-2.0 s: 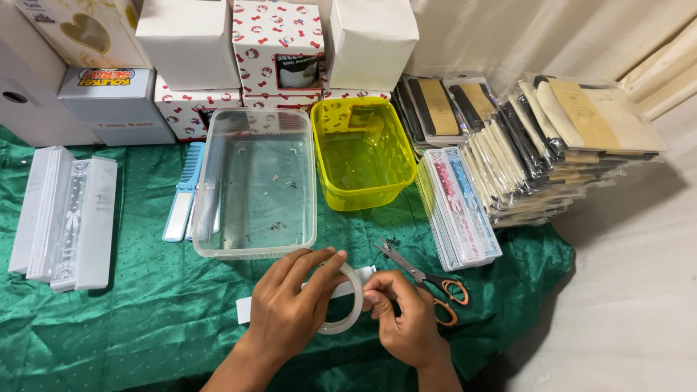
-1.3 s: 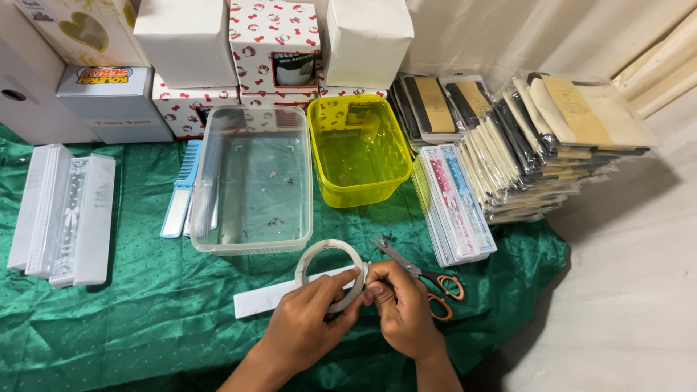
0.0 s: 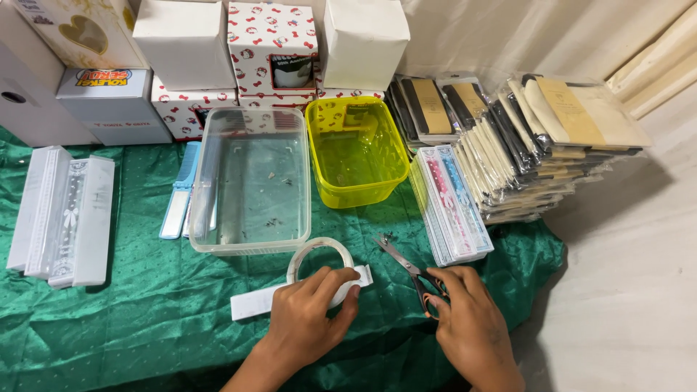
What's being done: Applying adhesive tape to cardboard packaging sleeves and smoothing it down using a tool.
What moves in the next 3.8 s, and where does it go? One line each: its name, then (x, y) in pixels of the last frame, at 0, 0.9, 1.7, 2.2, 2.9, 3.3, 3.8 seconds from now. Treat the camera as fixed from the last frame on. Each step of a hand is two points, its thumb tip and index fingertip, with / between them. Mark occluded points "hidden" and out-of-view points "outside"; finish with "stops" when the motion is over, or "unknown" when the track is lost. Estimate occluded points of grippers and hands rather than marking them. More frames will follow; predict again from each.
orange and black scissors: (416, 273) (414, 277) (400, 290) (395, 292) (418, 276) (406, 275) (409, 278)
left hand: (355, 286)/(356, 280) (355, 281)/(356, 269) (371, 287)/(359, 255) (393, 274)/(387, 251) (406, 269)/(406, 241) (409, 255)/(397, 215) (410, 205)/(406, 209)
right hand: (438, 304)/(430, 271) (427, 305)/(431, 277) (422, 314)/(406, 293) (397, 335)/(375, 322) (407, 312)/(403, 270) (417, 306)/(379, 284) (435, 309)/(380, 288)

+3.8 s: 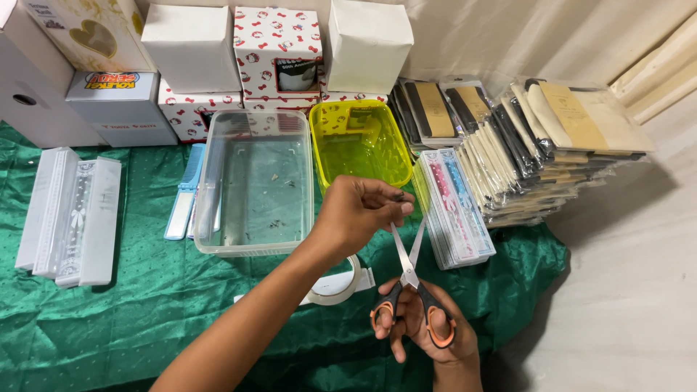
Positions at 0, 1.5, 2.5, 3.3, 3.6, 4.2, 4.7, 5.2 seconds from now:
orange and black scissors: (409, 280) (424, 257) (324, 275) (355, 280) (375, 268) (388, 263) (409, 257) (389, 262)
left hand: (411, 208)/(407, 211) (396, 241)/(371, 248) (331, 288)/(334, 300) (357, 302)/(352, 282) (379, 286)/(380, 260) (362, 303)/(356, 265) (345, 305)/(338, 284) (343, 307)/(335, 288)
right hand: (435, 311)/(381, 289) (406, 287)/(412, 250) (375, 248)/(369, 235) (527, 245)/(522, 236) (391, 294)/(390, 263) (395, 300)/(402, 264) (408, 291)/(413, 252) (399, 291)/(404, 255)

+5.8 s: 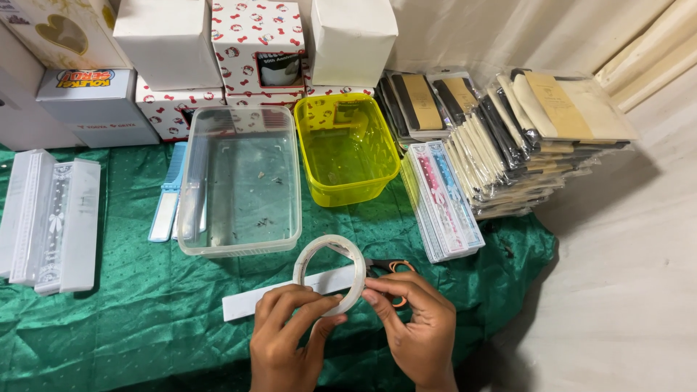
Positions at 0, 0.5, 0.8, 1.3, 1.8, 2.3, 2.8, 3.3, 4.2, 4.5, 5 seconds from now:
roll of clear tape: (330, 275) (328, 278) (332, 296) (317, 290) (296, 283) (309, 281) (311, 276) stops
orange and black scissors: (374, 265) (374, 265) (374, 265) (374, 265) (374, 265) (380, 268) (381, 291) (375, 296) (365, 297) stops
left hand: (342, 314)/(337, 297) (343, 315)/(340, 301) (348, 314)/(342, 300) (349, 302)/(338, 291) (331, 294)/(316, 278) (339, 297)/(326, 277) (338, 292)/(325, 273) (333, 289)/(321, 272) stops
right hand: (366, 292)/(366, 279) (367, 292)/(368, 295) (361, 298)/(364, 302) (361, 298)/(362, 302) (386, 279)/(383, 281) (393, 300)/(397, 267) (394, 329)/(390, 278) (367, 331)/(371, 284) (372, 322)/(368, 283) (374, 320)/(368, 284) (372, 326)/(363, 287)

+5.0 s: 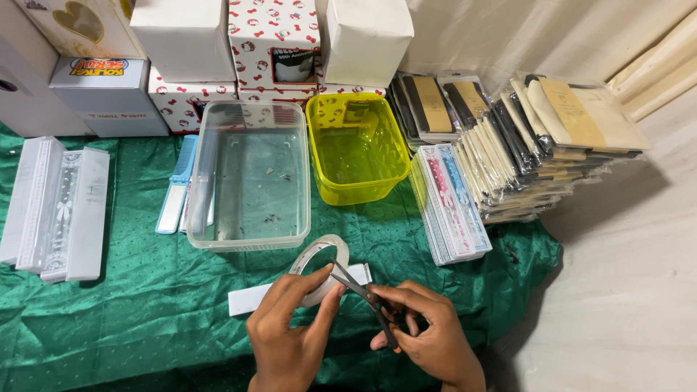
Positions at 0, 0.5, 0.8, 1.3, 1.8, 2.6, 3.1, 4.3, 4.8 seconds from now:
roll of clear tape: (318, 270) (309, 269) (304, 272) (219, 299) (152, 297) stops
orange and black scissors: (374, 298) (375, 294) (388, 285) (398, 264) (390, 272) (369, 302) (370, 302) (390, 275) (365, 252)
left hand: (339, 287)/(328, 267) (335, 291)/(326, 267) (336, 289)/(323, 271) (258, 316)/(249, 309) (243, 299)/(226, 276) (324, 282)/(326, 282) (330, 285)/(334, 267) (334, 285)/(341, 262) (345, 284)/(352, 262)
right hand: (377, 325)/(369, 286) (395, 316)/(378, 275) (387, 316)/(389, 266) (411, 293)/(416, 251) (410, 300)/(408, 256) (394, 322)/(383, 277) (396, 322)/(385, 278) (403, 293)/(405, 261) (352, 280)/(351, 274)

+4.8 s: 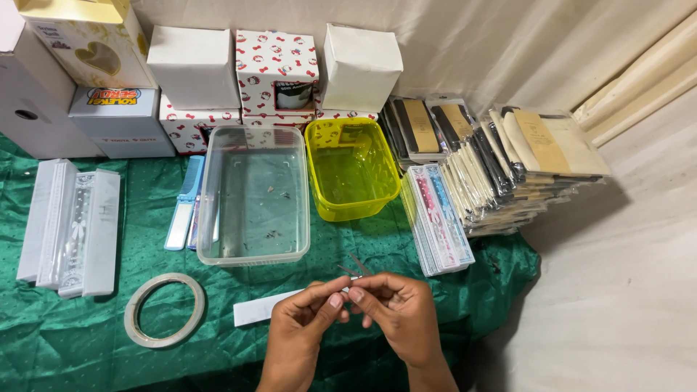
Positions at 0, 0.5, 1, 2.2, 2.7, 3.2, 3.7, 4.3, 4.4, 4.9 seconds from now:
long white cardboard sleeve: (294, 302) (294, 302) (294, 302) (299, 303) (298, 304) (299, 306) (298, 304) (349, 312) (345, 319) (345, 336)
left hand: (343, 297)/(349, 276) (345, 301)/(351, 279) (340, 304)/(329, 268) (360, 294)/(351, 270) (365, 302)/(351, 270) (362, 302)/(356, 278) (358, 295)/(355, 272) (384, 299)/(371, 263) (377, 293)/(374, 263) (356, 295)/(365, 275)
right hand: (349, 293)/(349, 288) (351, 291)/(352, 295) (366, 285)/(363, 288) (373, 286)/(379, 281) (366, 293)/(380, 281) (381, 292)/(379, 287) (371, 296)/(377, 284) (390, 280)/(406, 274) (391, 279)/(408, 273) (371, 290)/(381, 285)

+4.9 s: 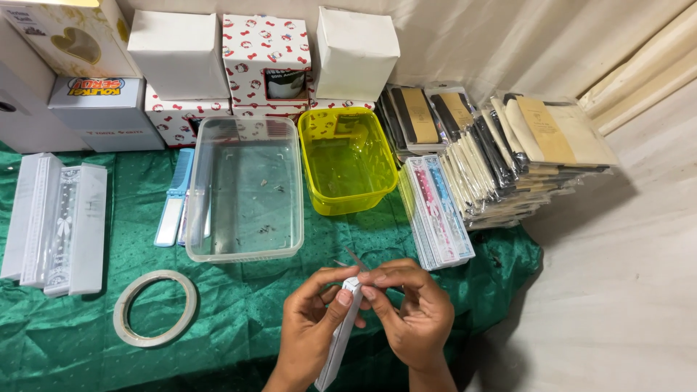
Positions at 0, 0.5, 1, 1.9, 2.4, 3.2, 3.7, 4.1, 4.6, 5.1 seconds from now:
long white cardboard sleeve: (338, 335) (328, 342) (320, 341) (314, 343) (316, 341) (321, 336) (330, 332) (332, 334) (340, 330) (347, 315)
left hand: (351, 292)/(359, 271) (354, 294)/(359, 280) (341, 286)/(344, 280) (329, 278)/(337, 276) (333, 282)/(342, 275) (332, 286)/(340, 284) (325, 284)/(335, 286) (340, 293)/(342, 284) (342, 293)/(337, 280) (339, 299)/(337, 284)
right hand: (366, 287)/(376, 282) (366, 292)/(371, 273) (348, 290)/(361, 265) (336, 286)/(347, 261) (340, 287)/(351, 263) (359, 284)/(351, 293) (349, 290)/(346, 297) (353, 287)/(347, 295) (359, 282)/(355, 287) (375, 283)/(366, 290)

